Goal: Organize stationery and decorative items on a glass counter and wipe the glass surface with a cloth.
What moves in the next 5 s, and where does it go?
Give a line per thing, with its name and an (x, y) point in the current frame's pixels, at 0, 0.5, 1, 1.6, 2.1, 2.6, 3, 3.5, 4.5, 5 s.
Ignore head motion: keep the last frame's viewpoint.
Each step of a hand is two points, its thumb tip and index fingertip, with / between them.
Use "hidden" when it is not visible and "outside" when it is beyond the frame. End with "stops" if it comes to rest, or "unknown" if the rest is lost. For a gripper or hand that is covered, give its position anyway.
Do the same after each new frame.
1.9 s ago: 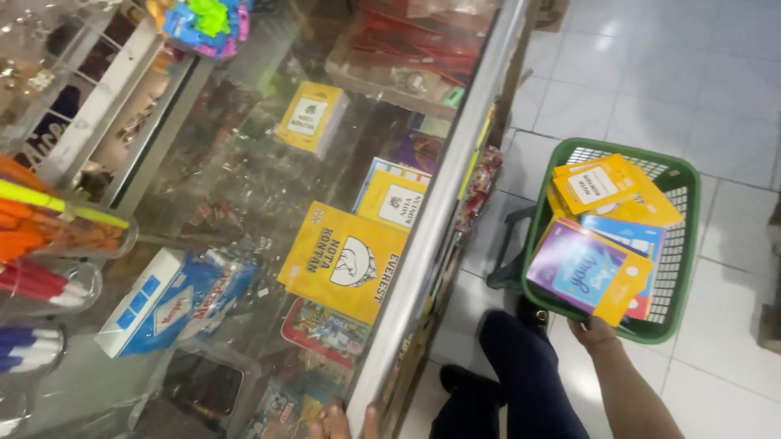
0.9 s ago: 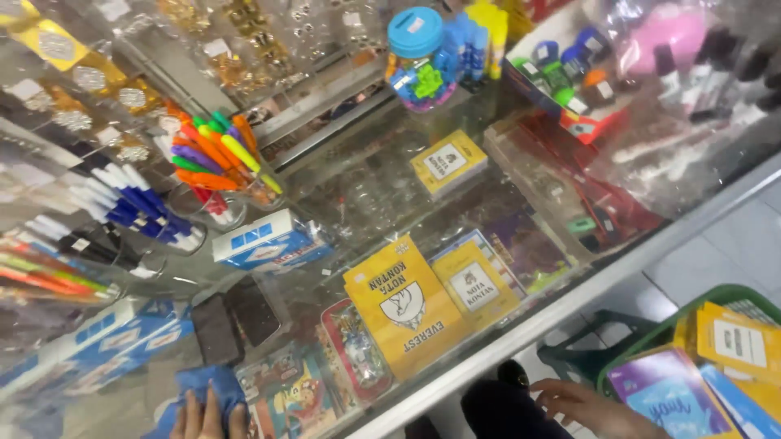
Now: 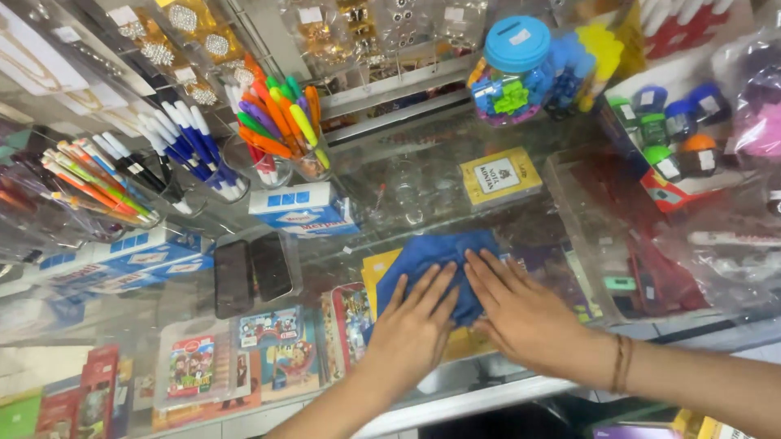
blue cloth: (439, 278) (413, 141) (432, 135) (402, 161) (561, 356) (541, 221) (510, 176) (468, 220) (227, 323) outside
left hand: (451, 326)/(456, 289) (421, 163)/(415, 132) (444, 163)/(452, 148) (411, 192)/(412, 168) (541, 413)/(561, 380) (540, 283)/(547, 270) (516, 215)/(523, 188) (471, 270)/(478, 248) (270, 338)/(263, 320) outside
right hand: (480, 325)/(468, 269) (429, 153)/(427, 120) (494, 208)/(474, 185) (576, 208)/(568, 199) (576, 214)/(569, 206) (609, 220)/(604, 216) (629, 218)/(621, 213) (668, 209)/(664, 204) (617, 225)/(609, 226) unknown

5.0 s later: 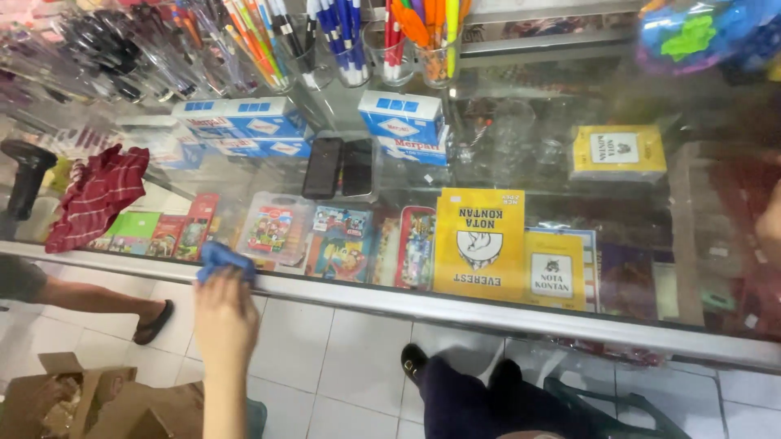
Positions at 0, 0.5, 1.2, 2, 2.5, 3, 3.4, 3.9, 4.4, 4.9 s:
blue cloth: (226, 263) (401, 214) (308, 206) (301, 223) stops
red checked cloth: (98, 195) (98, 195) (98, 195) (314, 189) (500, 228) (531, 193) (516, 88) (513, 91) (537, 272) (612, 151)
left hand: (257, 285)/(257, 272) (397, 243)/(403, 222) (299, 233)/(313, 201) (232, 212)/(222, 146) (401, 251)/(420, 202) (521, 232)/(536, 179) (510, 106)/(520, 67) (514, 117)/(520, 79) (544, 312)/(573, 250) (601, 182)/(622, 136)

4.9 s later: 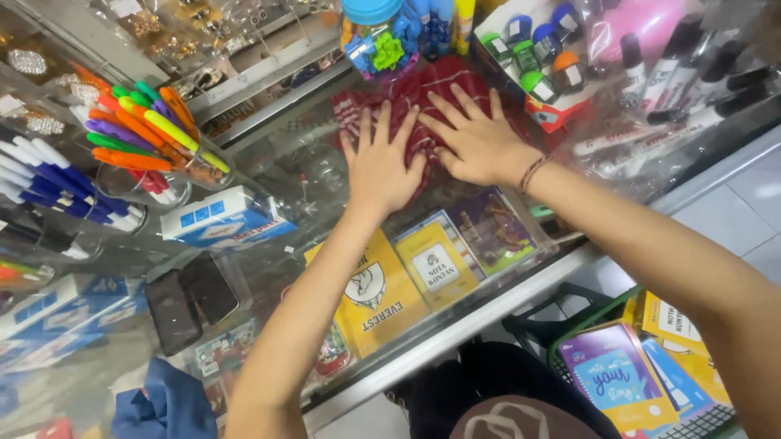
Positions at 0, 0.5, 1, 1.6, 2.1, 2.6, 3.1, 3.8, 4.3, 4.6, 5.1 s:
blue cloth: (165, 405) (165, 405) (165, 405) outside outside outside stops
red checked cloth: (421, 122) (341, 300) (202, 258) (108, 368) outside (59, 406) outside outside (320, 385) (452, 333) (370, 390)
left hand: (425, 163)/(414, 113) (362, 346)/(344, 288) (247, 285)/(210, 243) outside outside outside outside/(121, 417) outside (369, 379)/(358, 338) (495, 323)/(489, 279) (421, 362)/(411, 321)
right hand: (443, 159)/(423, 118) (397, 334)/(354, 291) (266, 276)/(229, 246) (208, 363)/(156, 327) outside (188, 385)/(143, 348) outside outside (412, 379)/(380, 372) (543, 318)/(513, 307) (475, 338)/(445, 329)

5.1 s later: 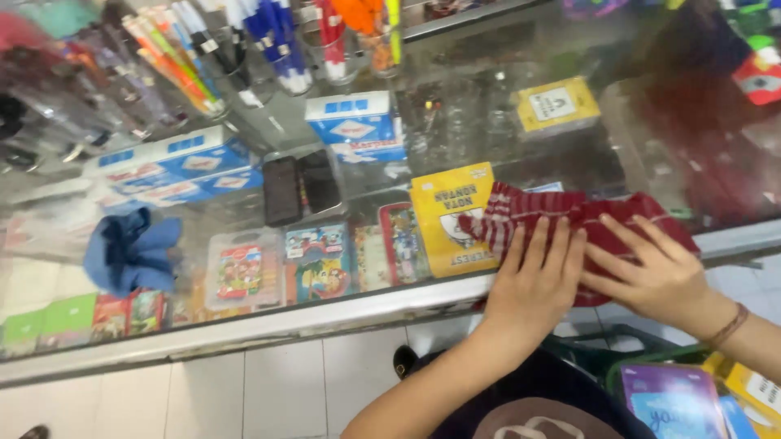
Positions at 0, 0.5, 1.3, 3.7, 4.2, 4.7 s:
blue cloth: (131, 250) (141, 243) (221, 346) hidden hidden hidden
red checked cloth: (574, 238) (395, 254) (330, 261) hidden hidden hidden
left hand: (566, 271)/(574, 228) (161, 247)/(155, 226) (232, 353)/(220, 338) unknown
right hand: (606, 280)/(579, 263) (431, 306)/(395, 264) (360, 327)/(348, 268) (634, 250)/(686, 218) outside outside

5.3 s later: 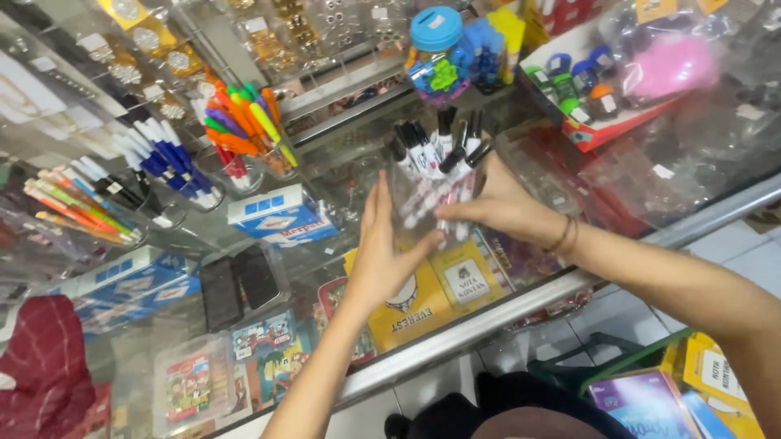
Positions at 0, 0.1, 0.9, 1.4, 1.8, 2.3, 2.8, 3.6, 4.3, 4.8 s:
clear tub full of markers: (437, 171) (416, 147) (381, 72) (384, 88) stops
clear tub with a few markers: hidden hidden hidden (763, 107) (763, 107) outside (431, 171) (328, 132) (336, 110) (352, 111)
left hand: (442, 237)/(380, 169) (413, 213)/(351, 160) (380, 202)/(353, 165) (383, 215)/(360, 177) (385, 215)/(367, 179) (376, 213)/(359, 178) (414, 232)/(378, 153) (339, 167)/(290, 132) (346, 142)/(317, 119) (351, 139)/(323, 110)
right hand: (443, 211)/(461, 147) (412, 185)/(440, 109) (361, 112)/(416, 49) (420, 159)/(481, 75) (727, 137)/outside (748, 139)/outside (451, 185)/(459, 103) (413, 152)/(405, 108) (416, 162)/(410, 123) (419, 141)/(420, 91)

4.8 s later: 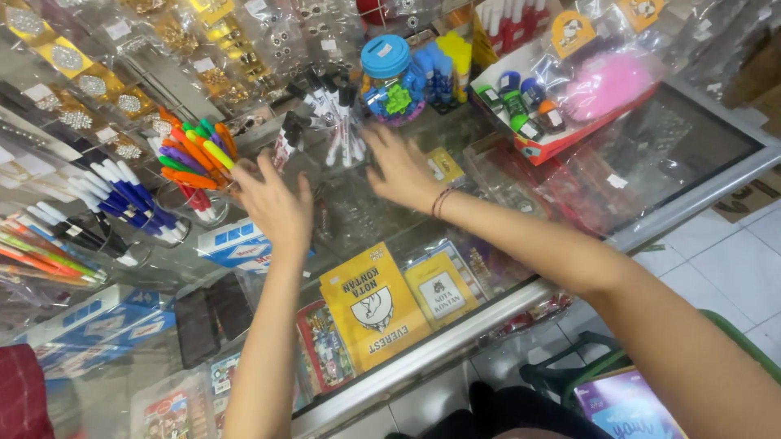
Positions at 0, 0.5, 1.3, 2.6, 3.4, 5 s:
blue-lidded jar of colorful items: (389, 80) (387, 92) (751, 116) (775, 119) stops
clear plastic wrapper: (610, 184) (610, 184) (610, 184) (549, 319) (582, 354) hidden
packaged pink pom-pom: (607, 83) (607, 83) (607, 83) (607, 83) (607, 83) (627, 163)
left hand: (301, 178)/(268, 154) (340, 187)/(320, 157) (527, 225)/(544, 188) (568, 317)/(581, 262) (556, 189)/(563, 168) (617, 114)/(611, 102)
right hand: (370, 174)/(365, 126) (389, 118)/(407, 53) (701, 147)/outside (554, 301)/(551, 261) (624, 362)/(597, 356) (618, 274)/(621, 246)

